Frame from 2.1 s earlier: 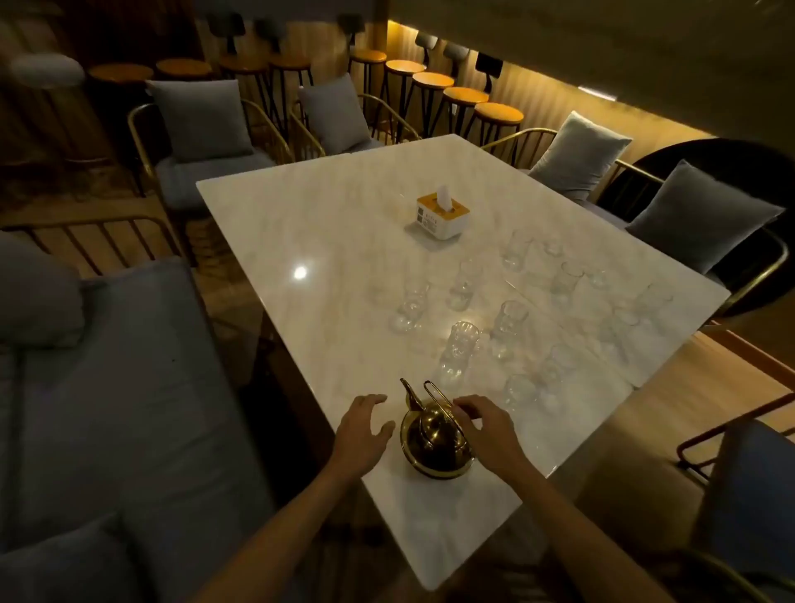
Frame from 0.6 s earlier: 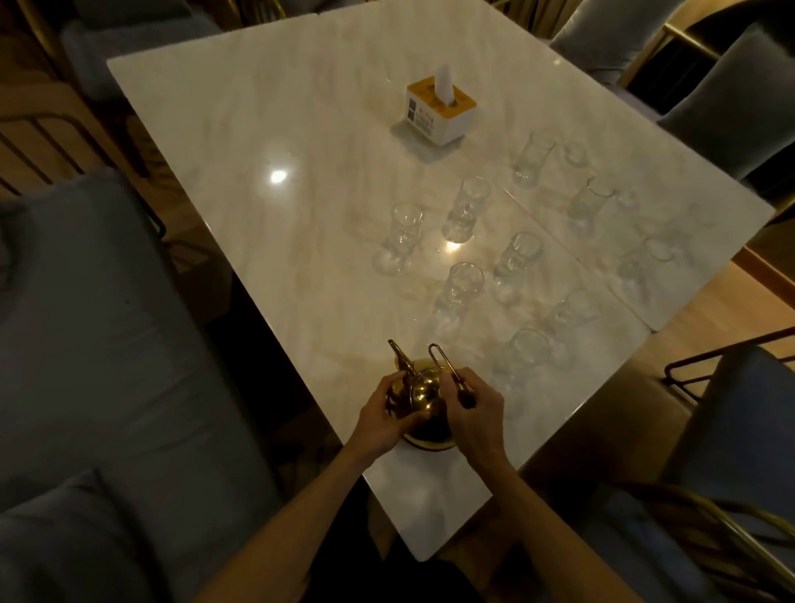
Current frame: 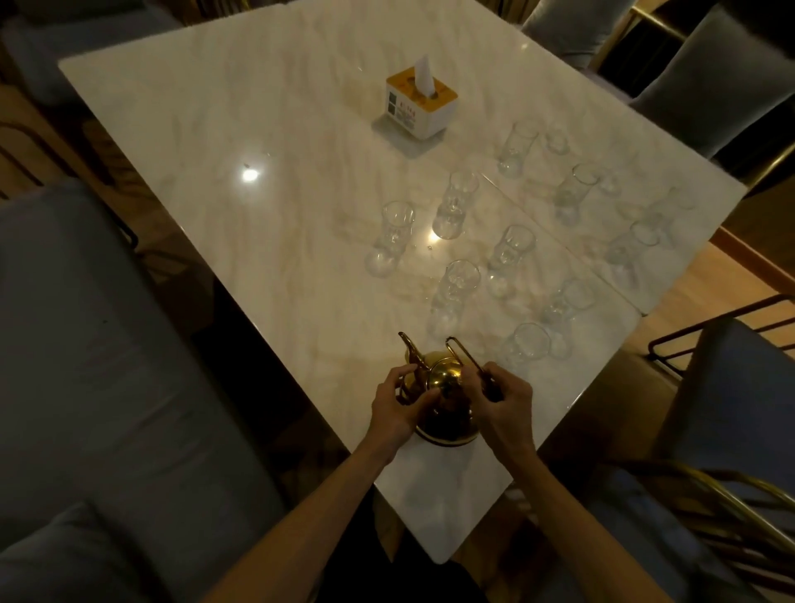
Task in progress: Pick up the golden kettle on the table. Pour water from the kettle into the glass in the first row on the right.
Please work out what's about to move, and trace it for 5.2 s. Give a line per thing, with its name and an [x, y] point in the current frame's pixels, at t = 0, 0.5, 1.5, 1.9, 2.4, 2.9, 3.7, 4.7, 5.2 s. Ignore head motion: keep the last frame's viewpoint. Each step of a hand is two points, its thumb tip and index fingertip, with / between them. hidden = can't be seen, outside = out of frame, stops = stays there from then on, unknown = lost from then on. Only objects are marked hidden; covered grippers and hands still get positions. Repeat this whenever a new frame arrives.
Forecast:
golden kettle: [445, 397] [527, 380] [622, 419] [620, 425] [621, 425] [626, 423] [631, 422] [634, 423] [621, 410]
left hand: [442, 389]/[424, 366] [520, 370]/[481, 332] [609, 403]/[578, 376] [614, 406]/[576, 387] [609, 405]/[574, 392] [606, 404]/[576, 390] [612, 403]/[583, 391] [612, 403]/[582, 390] [609, 389]/[575, 367]
right hand: [469, 366]/[466, 373] [591, 356]/[576, 375] [680, 387]/[681, 361] [664, 384]/[665, 360] [654, 378]/[656, 354] [653, 373]/[658, 347] [656, 369]/[659, 343] [658, 373]/[662, 346] [678, 372]/[680, 349]

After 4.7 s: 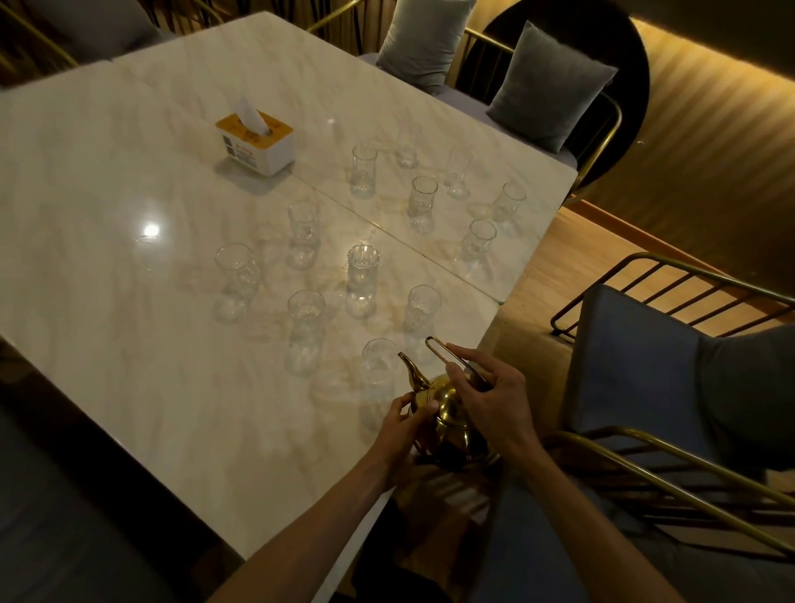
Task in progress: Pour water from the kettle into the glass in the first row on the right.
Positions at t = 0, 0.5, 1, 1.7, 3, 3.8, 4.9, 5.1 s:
golden kettle: [455, 419] [432, 412] [406, 408] [321, 399] [275, 364] [279, 375] [279, 383] [281, 385]
left hand: [438, 403]/[423, 395] [424, 393]/[405, 376] [399, 388]/[385, 359] [331, 379]/[326, 352] [286, 347]/[294, 339] [287, 354]/[295, 350] [285, 355]/[299, 362] [286, 357]/[298, 364]
right hand: [450, 369]/[450, 343] [452, 367]/[458, 343] [436, 373]/[445, 346] [333, 362]/[346, 330] [290, 310]/[303, 289] [293, 306]/[302, 285] stops

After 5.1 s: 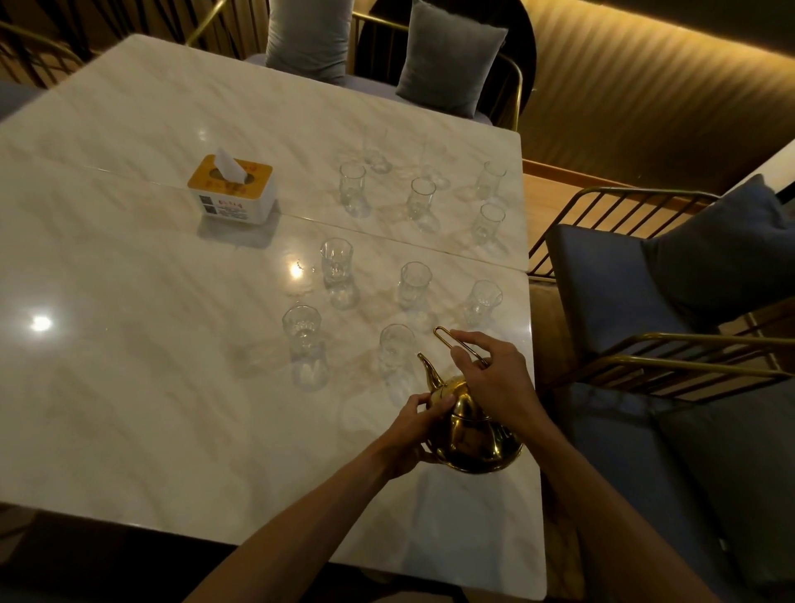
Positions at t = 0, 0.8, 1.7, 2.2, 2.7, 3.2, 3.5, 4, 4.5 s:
golden kettle: [471, 424] [472, 422] [435, 392] [382, 374] [347, 374] [346, 378] [349, 378] [354, 379] [357, 381]
left hand: [456, 397]/[440, 398] [459, 395]/[440, 394] [430, 374]/[406, 356] [377, 355]/[356, 342] [339, 354]/[327, 349] [333, 354]/[327, 358] [335, 353]/[330, 360] [336, 352]/[337, 365] [338, 351]/[342, 365]
right hand: [455, 347]/[451, 328] [462, 347]/[457, 326] [445, 338]/[446, 310] [383, 317]/[381, 289] [333, 308]/[327, 285] [319, 304]/[315, 283] stops

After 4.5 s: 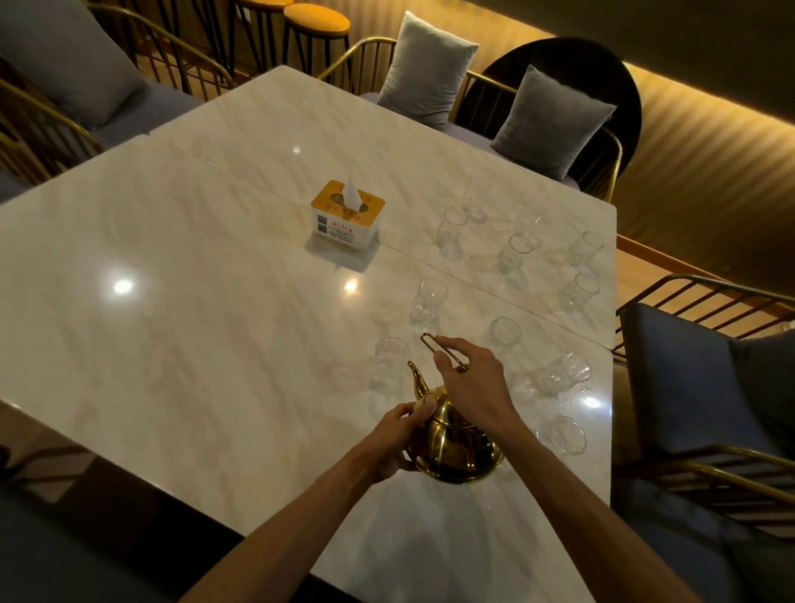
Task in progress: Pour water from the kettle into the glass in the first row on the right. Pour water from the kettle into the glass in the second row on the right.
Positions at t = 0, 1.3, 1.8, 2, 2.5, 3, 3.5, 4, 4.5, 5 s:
golden kettle: [453, 433] [444, 430] [430, 429] [427, 428] [449, 411] [575, 413] [727, 487] [772, 497] [738, 443] [722, 419]
left hand: [438, 397]/[429, 409] [436, 404]/[419, 393] [430, 410]/[410, 386] [429, 409]/[408, 384] [449, 393]/[426, 365] [570, 395]/[527, 356] [720, 471]/[646, 425] [762, 483]/[689, 441] [723, 431]/[662, 413] [700, 407]/[647, 399]
right hand: [439, 350]/[435, 332] [448, 363]/[445, 338] [443, 378]/[447, 352] [444, 382]/[448, 357] [479, 365]/[486, 337] [628, 368]/[637, 345] [785, 444]/[780, 423] outside [768, 404]/[764, 389] [738, 375]/[734, 361]

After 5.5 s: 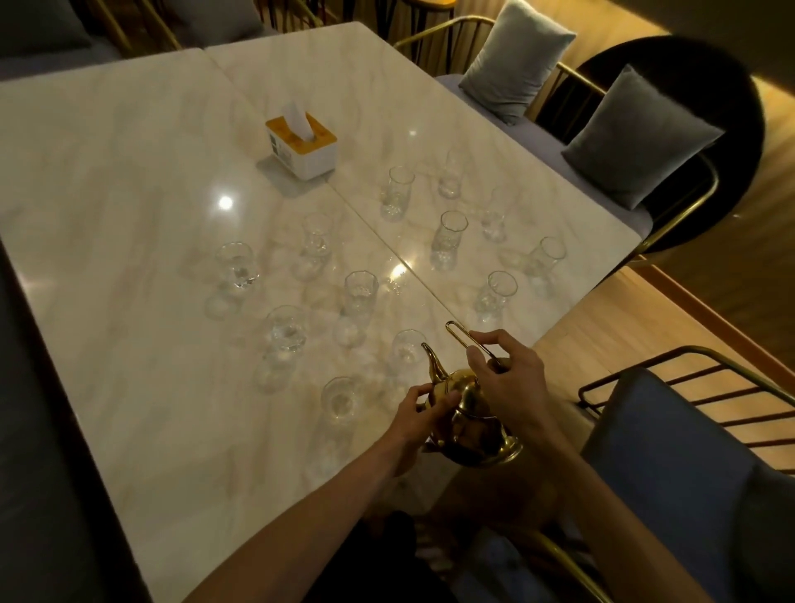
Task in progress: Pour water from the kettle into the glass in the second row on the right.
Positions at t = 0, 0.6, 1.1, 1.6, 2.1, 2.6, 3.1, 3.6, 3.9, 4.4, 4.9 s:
golden kettle: [472, 418] [468, 416] [471, 420] [470, 424] [475, 425] [477, 428] [463, 421] [477, 368] [490, 316] [485, 263] [459, 268]
left hand: [459, 393]/[441, 387] [454, 393]/[441, 392] [454, 395]/[444, 396] [453, 399]/[443, 400] [456, 399]/[447, 401] [458, 403]/[448, 404] [458, 400]/[434, 388] [471, 351]/[445, 335] [483, 304]/[452, 293] [473, 253]/[438, 257] [442, 263]/[413, 276]
right hand: [472, 345]/[471, 332] [460, 343]/[458, 333] [459, 345]/[456, 335] [456, 346]/[454, 336] [457, 344]/[457, 333] [460, 350]/[460, 338] [470, 361]/[471, 346] [497, 310]/[503, 302] [507, 263]/[513, 256] [485, 213]/[488, 207] [439, 222]/[439, 218]

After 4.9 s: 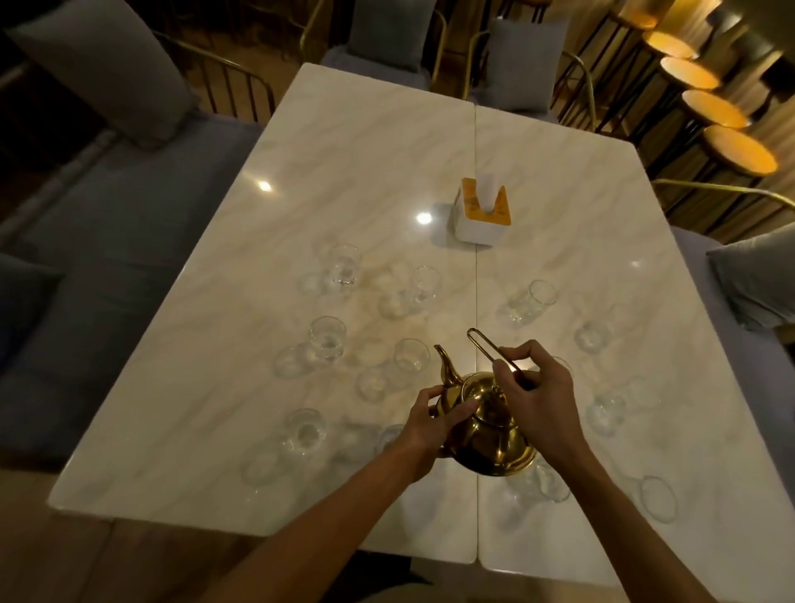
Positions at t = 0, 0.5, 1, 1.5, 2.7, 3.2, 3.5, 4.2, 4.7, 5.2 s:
golden kettle: [488, 421] [489, 413] [491, 413] [495, 417] [494, 415] [493, 419] [490, 418] [485, 351] [487, 319] [496, 311]
left hand: [478, 400]/[451, 387] [475, 395]/[453, 391] [475, 396]/[455, 394] [477, 399]/[457, 398] [476, 398]/[456, 399] [477, 402]/[454, 401] [475, 402]/[450, 396] [476, 335]/[452, 324] [475, 302]/[454, 300] [477, 297]/[462, 302]
right hand: [497, 361]/[499, 357] [478, 345]/[480, 343] [475, 347]/[478, 342] [476, 351]/[478, 344] [471, 348]/[473, 342] [475, 354]/[475, 348] [490, 357]/[489, 353] [516, 298]/[516, 295] [506, 264]/[513, 259] [497, 249]/[500, 247]

